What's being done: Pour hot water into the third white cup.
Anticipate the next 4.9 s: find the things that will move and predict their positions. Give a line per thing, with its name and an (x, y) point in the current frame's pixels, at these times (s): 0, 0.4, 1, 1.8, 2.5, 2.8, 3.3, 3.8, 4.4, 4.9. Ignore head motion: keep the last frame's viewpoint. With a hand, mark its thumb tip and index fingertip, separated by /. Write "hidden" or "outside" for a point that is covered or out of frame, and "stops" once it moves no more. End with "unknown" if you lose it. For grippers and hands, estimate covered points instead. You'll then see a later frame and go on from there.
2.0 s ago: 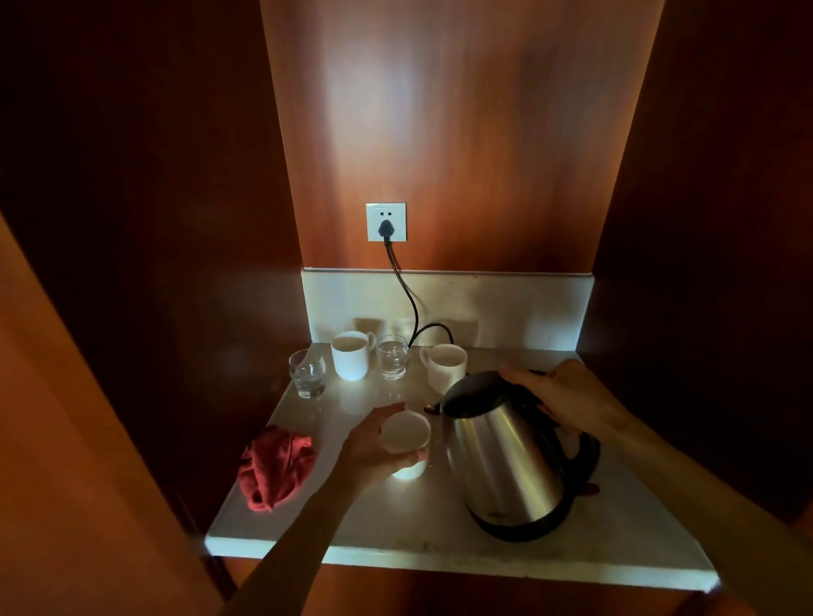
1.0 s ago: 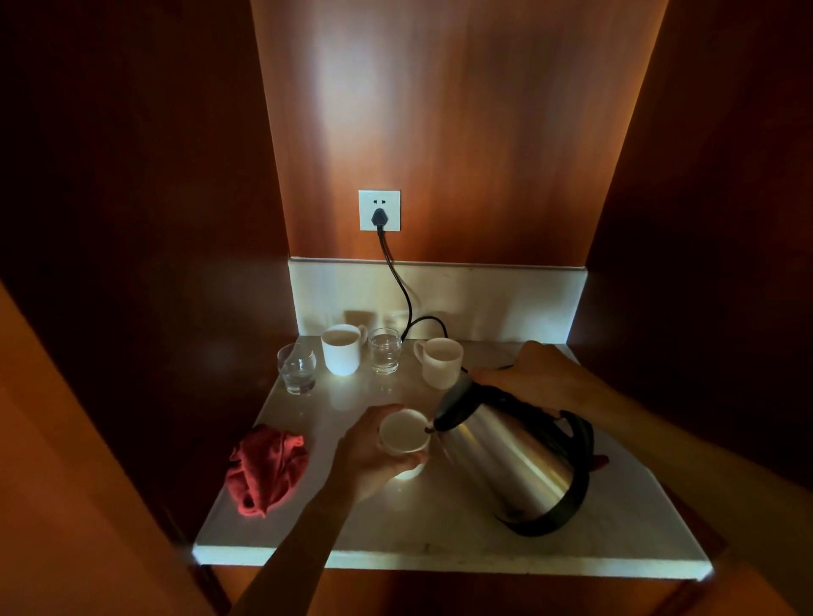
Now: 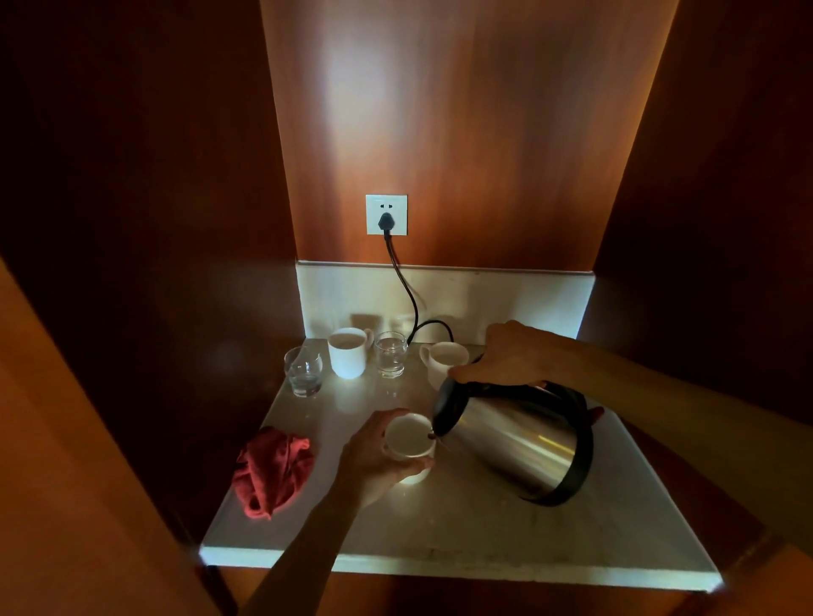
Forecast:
stainless steel electric kettle: (514, 436) (512, 427) (507, 421) (504, 418) (500, 414) (499, 412) (499, 414) (510, 448) (486, 399) (419, 347)
white mug: (409, 447) (408, 447) (406, 446) (406, 446) (404, 447) (405, 446) (404, 445) (408, 449) (389, 369) (327, 298)
left hand: (436, 468)/(412, 412) (436, 469)/(411, 412) (435, 467)/(412, 411) (436, 466)/(409, 411) (434, 468)/(407, 412) (433, 467)/(408, 411) (434, 465)/(408, 410) (435, 465)/(410, 414) (415, 373)/(381, 342) (346, 299)/(314, 279)
right hand: (447, 374)/(486, 369) (440, 370)/(478, 361) (432, 370)/(474, 366) (434, 363)/(473, 368) (429, 359)/(468, 357) (425, 362)/(464, 358) (428, 362)/(468, 359) (459, 367)/(503, 386) (511, 321)/(537, 362) (452, 286)/(470, 322)

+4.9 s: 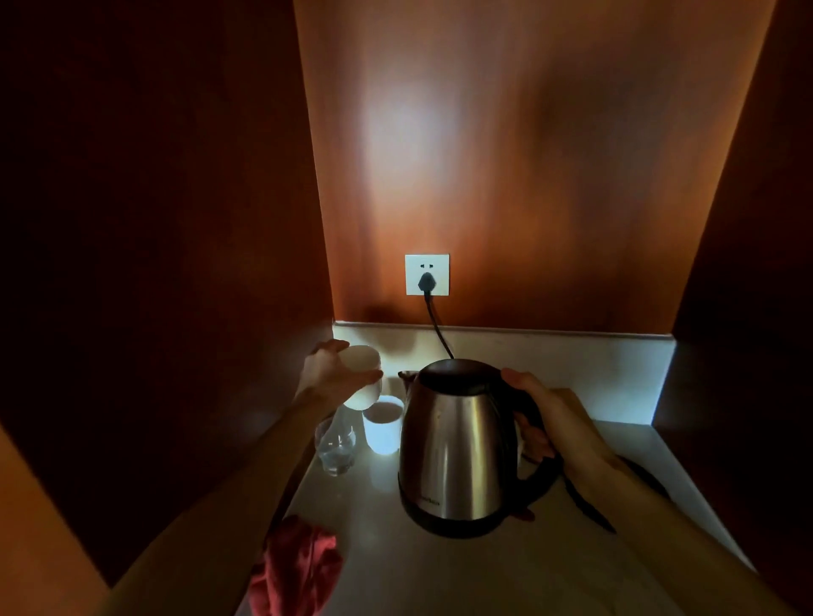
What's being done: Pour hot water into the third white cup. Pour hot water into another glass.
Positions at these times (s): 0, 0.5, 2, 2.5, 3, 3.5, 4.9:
stainless steel electric kettle: (462, 448) (437, 407) (437, 422) (441, 431) (429, 463) (498, 494) (582, 567)
white mug: (360, 376) (364, 368) (359, 407) stops
clear drinking glass: (335, 446) (335, 446) (335, 446) (335, 446) (338, 445) (395, 498) (449, 557)
left hand: (381, 373)/(348, 348) (379, 364)/(351, 344) (376, 393)/(367, 393) (383, 392)/(356, 382) (354, 451)/(336, 423) (416, 513)/(395, 462) (472, 570)/(444, 512)
right hand: (503, 373)/(526, 420) (479, 345)/(498, 385) (475, 361)/(499, 401) (477, 365)/(500, 408) (463, 392)/(487, 435) (529, 407)/(560, 462) (509, 468)/(565, 492)

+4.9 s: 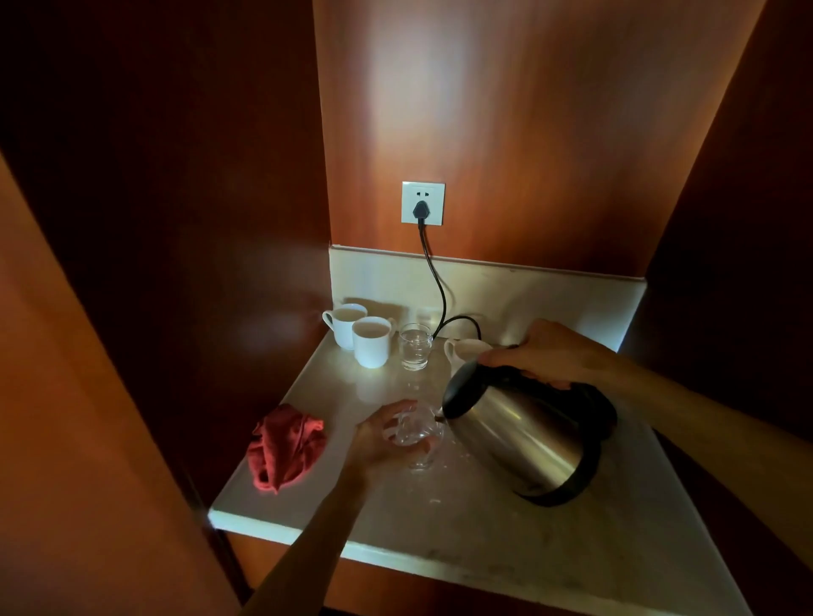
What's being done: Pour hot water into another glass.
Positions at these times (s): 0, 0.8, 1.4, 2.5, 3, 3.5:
stainless steel electric kettle: (523, 432) (511, 405) (494, 388) (478, 383) (498, 405) (523, 455)
right hand: (474, 355)/(519, 379) (440, 349)/(490, 352) (422, 347)/(467, 336) (404, 359)/(444, 341) (428, 349)/(481, 352) (489, 364)/(537, 393)

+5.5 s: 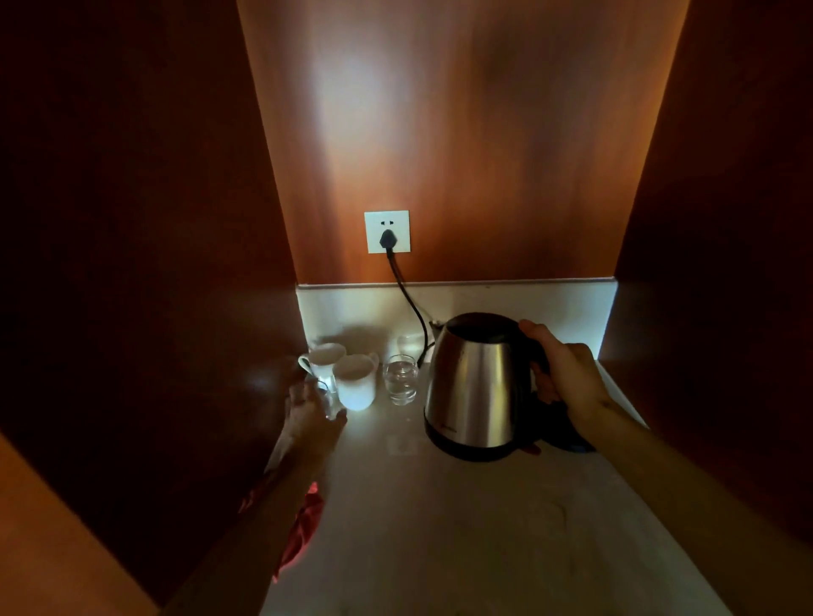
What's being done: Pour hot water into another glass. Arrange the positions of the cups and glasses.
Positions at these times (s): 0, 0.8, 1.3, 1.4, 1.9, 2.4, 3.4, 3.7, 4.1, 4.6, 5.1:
stainless steel electric kettle: (480, 387) (592, 386) (584, 389) (584, 387) (581, 382) (576, 388) stops
white mug: (456, 385) (456, 385) (463, 388) (464, 387) (465, 387) (464, 392) (452, 391) (438, 387) (433, 376) (430, 369) (436, 367)
clear drinking glass: (401, 380) (401, 380) (401, 380) (401, 380) (401, 380) (401, 380) (404, 381) (400, 376) (398, 368) (397, 363) (397, 361)
left hand: (349, 414)/(323, 389) (472, 417)/(436, 380) (499, 399)/(451, 374) (497, 399)/(451, 372) (491, 395)/(456, 367) (489, 404)/(455, 372) (420, 381)/(395, 356) (414, 378)/(394, 351) (409, 371)/(392, 343) (406, 372)/(387, 341) (336, 352)/(319, 341)
right hand: (523, 324)/(539, 362) (640, 347)/(643, 391) (627, 349)/(632, 392) (626, 347)/(637, 390) (617, 331)/(627, 377) (612, 346)/(621, 391) (439, 403)/(445, 366) (425, 398)/(431, 362) (420, 386)/(431, 351) (414, 378)/(426, 338) (368, 378)/(384, 340)

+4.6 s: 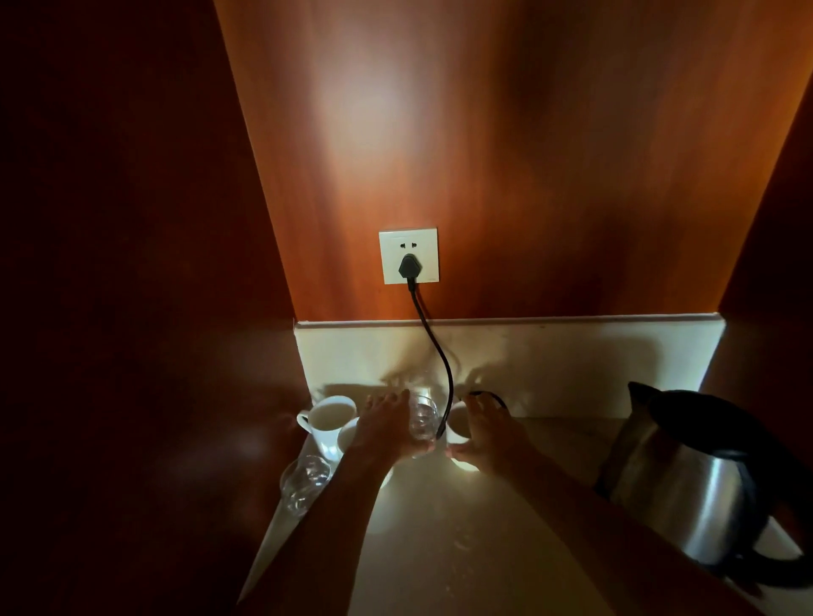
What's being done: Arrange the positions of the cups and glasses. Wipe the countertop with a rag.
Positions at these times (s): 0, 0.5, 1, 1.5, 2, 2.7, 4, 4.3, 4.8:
white mug: (330, 424) (330, 424) (336, 424) (343, 409) stops
white mug: (349, 439) (349, 439) (371, 444) (371, 436) stops
clear drinking glass: (306, 485) (306, 485) (306, 485) (306, 485) (314, 492) (325, 462) stops
red rag: outside outside outside outside outside outside outside outside (468, 611)
left hand: (434, 441)/(408, 396) (341, 417)/(320, 399) (342, 431)/(319, 412) (347, 420)/(327, 392) (340, 515)/(312, 441) (344, 466)/(321, 431) outside outside (407, 556)/(416, 544)
right hand: (445, 450)/(459, 392) (384, 457)/(405, 401) (367, 461)/(379, 408) (372, 459)/(377, 403) (371, 460)/(371, 401) (478, 472)/(487, 423) outside outside (465, 501)/(506, 539)

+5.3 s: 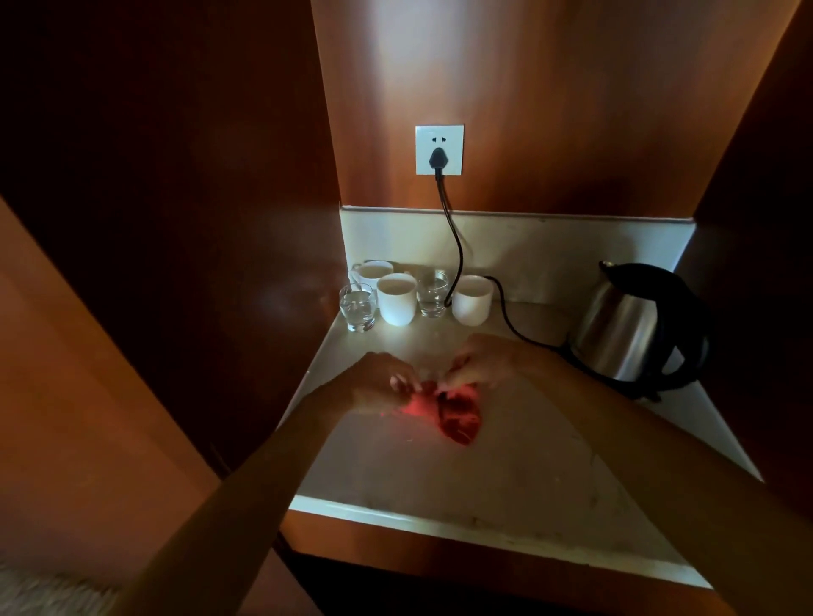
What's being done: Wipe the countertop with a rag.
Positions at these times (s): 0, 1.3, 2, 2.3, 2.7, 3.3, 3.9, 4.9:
red rag: (447, 409) (406, 427) (543, 503) (535, 491) (486, 411) (437, 357) (451, 412) (362, 425)
left hand: (406, 401)/(419, 395) (415, 443)/(419, 410) (547, 539)/(560, 494) (546, 529)/(557, 488) (490, 432)/(489, 407) (443, 343)/(439, 328) (451, 416)/(452, 387) (345, 438)/(351, 416)
right hand: (438, 386)/(456, 387) (421, 440)/(414, 404) (558, 559)/(574, 505) (537, 551)/(559, 524) (493, 433)/(500, 419) (444, 356)/(445, 350) (462, 419)/(460, 393) (356, 434)/(365, 423)

